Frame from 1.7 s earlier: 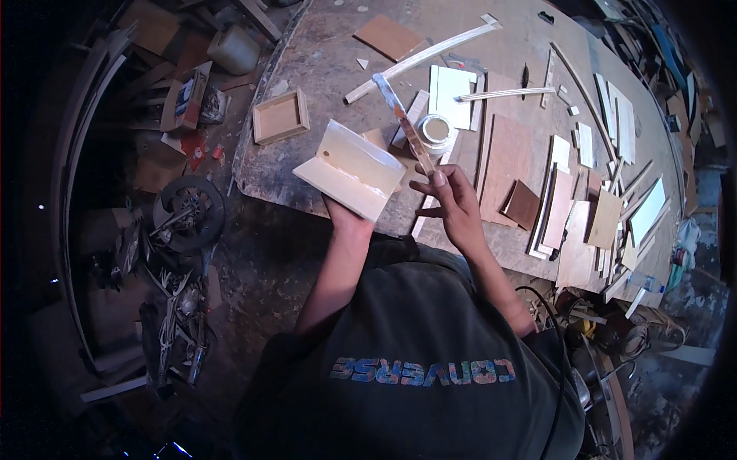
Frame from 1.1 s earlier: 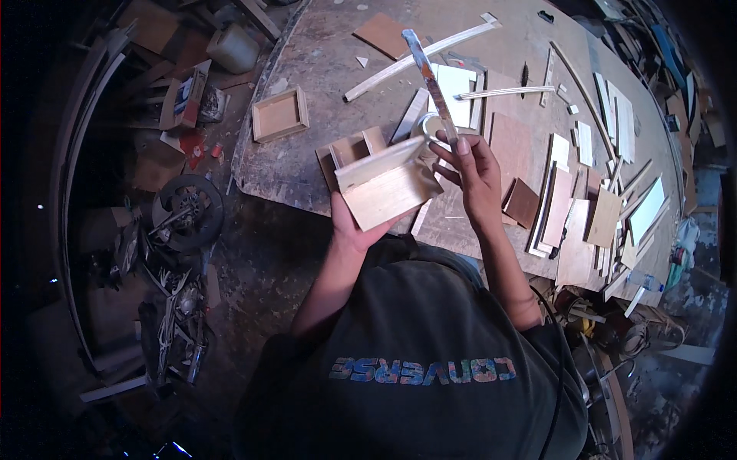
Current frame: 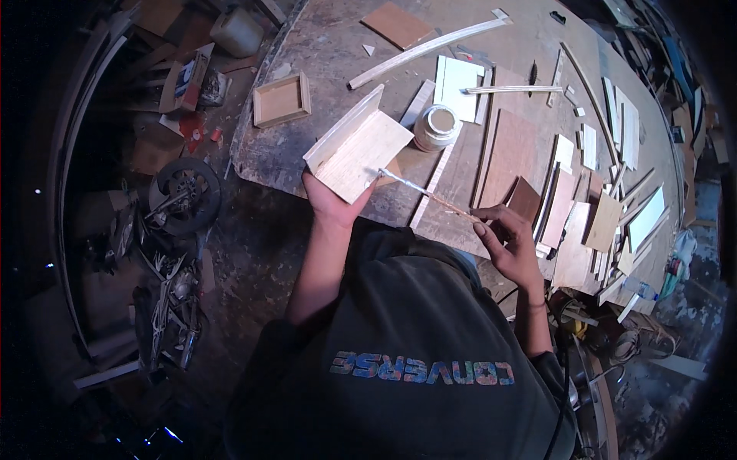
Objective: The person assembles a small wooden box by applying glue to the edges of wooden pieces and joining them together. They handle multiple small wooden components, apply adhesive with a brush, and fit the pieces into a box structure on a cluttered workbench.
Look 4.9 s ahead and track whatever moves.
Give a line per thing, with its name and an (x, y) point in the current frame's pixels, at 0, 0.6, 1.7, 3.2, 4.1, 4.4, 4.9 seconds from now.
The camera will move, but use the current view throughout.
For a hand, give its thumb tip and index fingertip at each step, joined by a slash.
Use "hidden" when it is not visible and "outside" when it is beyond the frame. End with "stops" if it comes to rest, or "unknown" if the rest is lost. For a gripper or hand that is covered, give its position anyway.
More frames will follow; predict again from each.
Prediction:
V-shaped wooden roof piece: (356, 145) (358, 149) (358, 149) (361, 148) (369, 136) (370, 132) (374, 132)
flat glue applicator stick: (431, 195) (447, 188) (442, 166) (413, 205) (414, 201) (402, 198) (433, 192)
left hand: (315, 152)/(349, 128) (314, 151)/(350, 127) (316, 154)/(348, 127) (317, 152)/(352, 128) (327, 139)/(362, 119) (331, 134)/(363, 118) (330, 133)/(363, 112)
right hand: (479, 226)/(474, 217) (492, 216)/(485, 209) (482, 206)/(476, 193) (461, 234)/(453, 216) (460, 237)/(449, 228) (446, 226)/(429, 225) (475, 222)/(459, 223)

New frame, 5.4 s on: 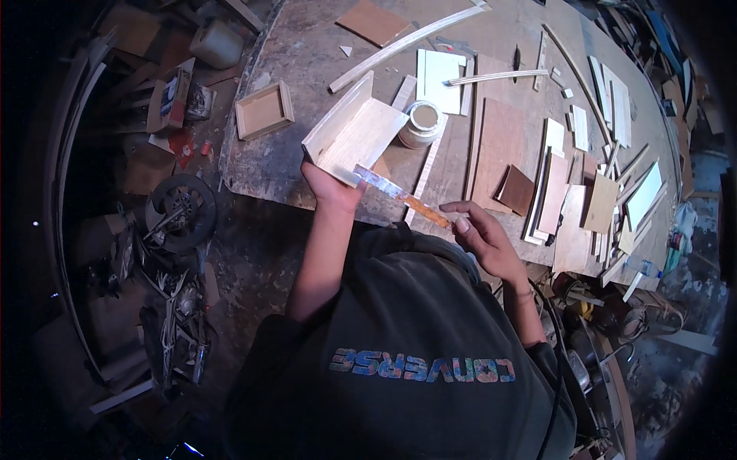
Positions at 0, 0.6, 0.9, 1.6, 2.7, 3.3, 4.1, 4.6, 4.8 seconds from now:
V-shaped wooden roof piece: (352, 132) (355, 130) (357, 133) (356, 134) (354, 135) (355, 135) (351, 134) (329, 144) (324, 148)
flat glue applicator stick: (407, 199) (395, 170) (431, 182) (433, 179) (442, 159) (427, 170) (403, 202) (471, 132) (467, 127)
left hand: (313, 140)/(341, 117) (318, 136)/(346, 112) (319, 136)/(348, 112) (317, 137)/(349, 114) (313, 137)/(347, 115) (312, 140)/(344, 117) (311, 140)/(341, 118) (290, 153)/(315, 127) (285, 159)/(310, 132)
right hand: (457, 220)/(442, 214) (438, 209)/(427, 187) (468, 219)/(462, 199) (467, 219)/(465, 196) (474, 201)/(470, 180) (469, 215)/(461, 189) (448, 237)/(440, 214) (504, 162)/(505, 155) (492, 133)/(493, 128)

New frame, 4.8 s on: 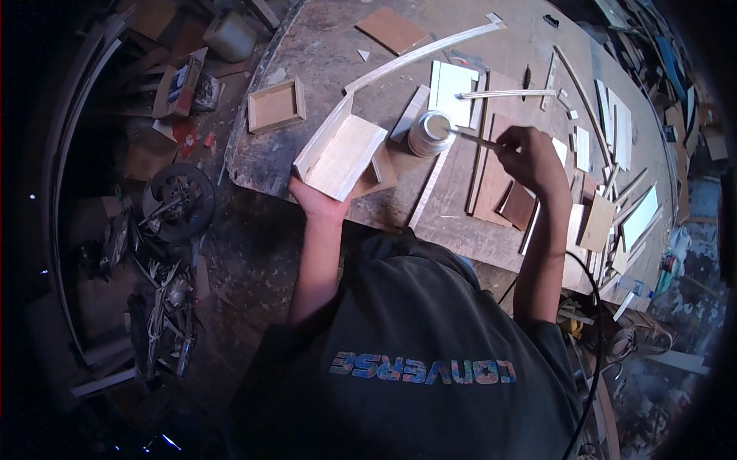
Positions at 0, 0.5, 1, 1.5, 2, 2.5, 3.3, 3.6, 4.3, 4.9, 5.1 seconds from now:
V-shaped wooden roof piece: (339, 148) (321, 166) (328, 165) (352, 165) (355, 162) stops
flat glue applicator stick: (477, 140) (445, 123) (451, 121) stops
left hand: (298, 155)/(326, 131) (282, 175)/(316, 144) (305, 170)/(311, 146) (343, 171)/(322, 148) (359, 166)/(338, 146) (358, 163)/(339, 143) (358, 163)/(336, 147) stops
right hand: (502, 148)/(503, 142) (442, 99)/(451, 81) (349, 126)/(363, 128) (350, 146)/(370, 125) (382, 141)/(392, 134) (378, 142)/(380, 142) (373, 157)/(377, 147) (368, 160)/(373, 148) (354, 150)/(375, 140) stops

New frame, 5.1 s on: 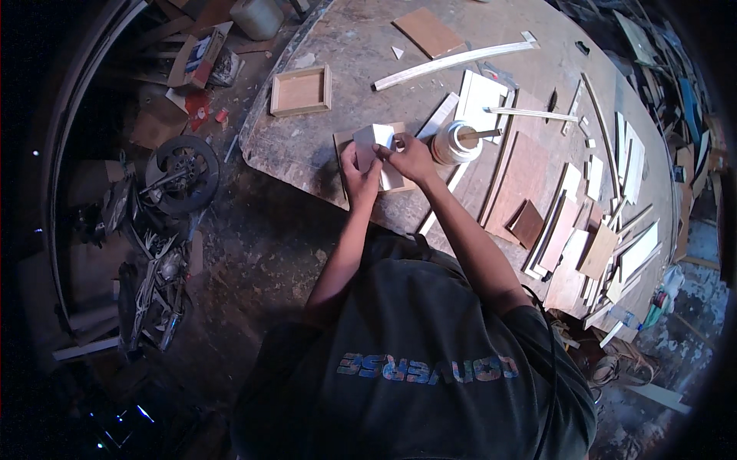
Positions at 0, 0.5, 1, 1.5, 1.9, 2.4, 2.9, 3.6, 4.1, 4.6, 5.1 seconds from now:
V-shaped wooden roof piece: (378, 156) (378, 157) (378, 156) (378, 157) (378, 157) (379, 157) (379, 158) (379, 157) (379, 158) (379, 157) (406, 151)
left hand: (379, 160)/(355, 143) (361, 153)/(351, 144) (363, 153)/(353, 145) (364, 154)/(352, 146) (367, 155)/(355, 146) (367, 154)/(355, 145) (368, 154)/(357, 144) (370, 155)/(358, 144) (369, 155)/(358, 145) (366, 155)/(355, 146) (369, 149)/(366, 130)
right hand: (377, 148)/(398, 145) (377, 148)/(397, 144) (375, 147)/(395, 143) (376, 146)/(399, 137) (376, 147)/(398, 136) (376, 147)/(400, 136) (376, 149)/(400, 137) (377, 148)/(400, 138) (381, 150)/(397, 140) (376, 158)/(398, 140) (428, 145)/(408, 143)

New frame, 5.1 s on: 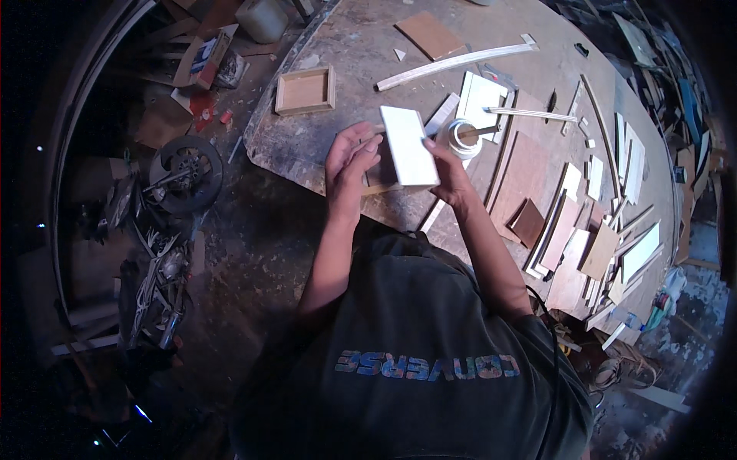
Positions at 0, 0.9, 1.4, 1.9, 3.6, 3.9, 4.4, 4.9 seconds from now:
V-shaped wooden roof piece: (407, 148) (456, 181) (448, 182) (446, 183) (436, 176) (434, 175) (426, 162) (380, 150)
left hand: (370, 143)/(367, 125) (389, 189)/(381, 133) (387, 185)/(382, 134) (371, 189)/(363, 142) (363, 166)/(358, 143) (363, 168)/(362, 151) (367, 170)/(369, 166) (365, 175)/(365, 176)
right hand: (428, 142)/(408, 141) (483, 179)/(443, 166) (475, 179)/(438, 166) (470, 179)/(435, 167) (458, 176)/(429, 169) (457, 173)/(428, 167) (446, 159)/(428, 154) (386, 146)/(393, 140)

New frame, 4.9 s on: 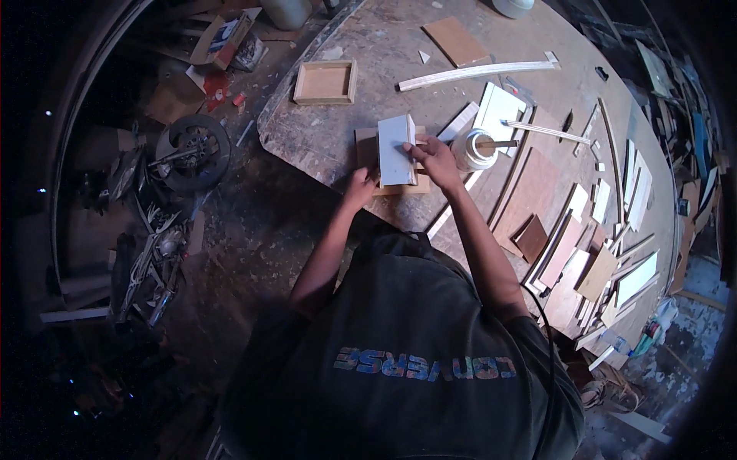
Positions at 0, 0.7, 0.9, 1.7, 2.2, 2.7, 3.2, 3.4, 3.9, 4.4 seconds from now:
left hand: (378, 173)/(378, 174) (372, 166)/(367, 156) (382, 166)/(368, 154) (403, 178)/(392, 164) (404, 180)/(390, 166) (403, 180)/(387, 165) (397, 178)/(384, 168) (397, 177)/(383, 166) (394, 175)/(372, 162) (377, 168)/(371, 164)
right hand: (405, 147)/(411, 142) (401, 147)/(423, 139) (400, 147)/(422, 139) (397, 151)/(420, 139) (397, 151)/(419, 141) (396, 152)/(419, 141) (396, 153)/(419, 140) (395, 152)/(419, 140) (405, 147)/(423, 146) (419, 151)/(422, 155)

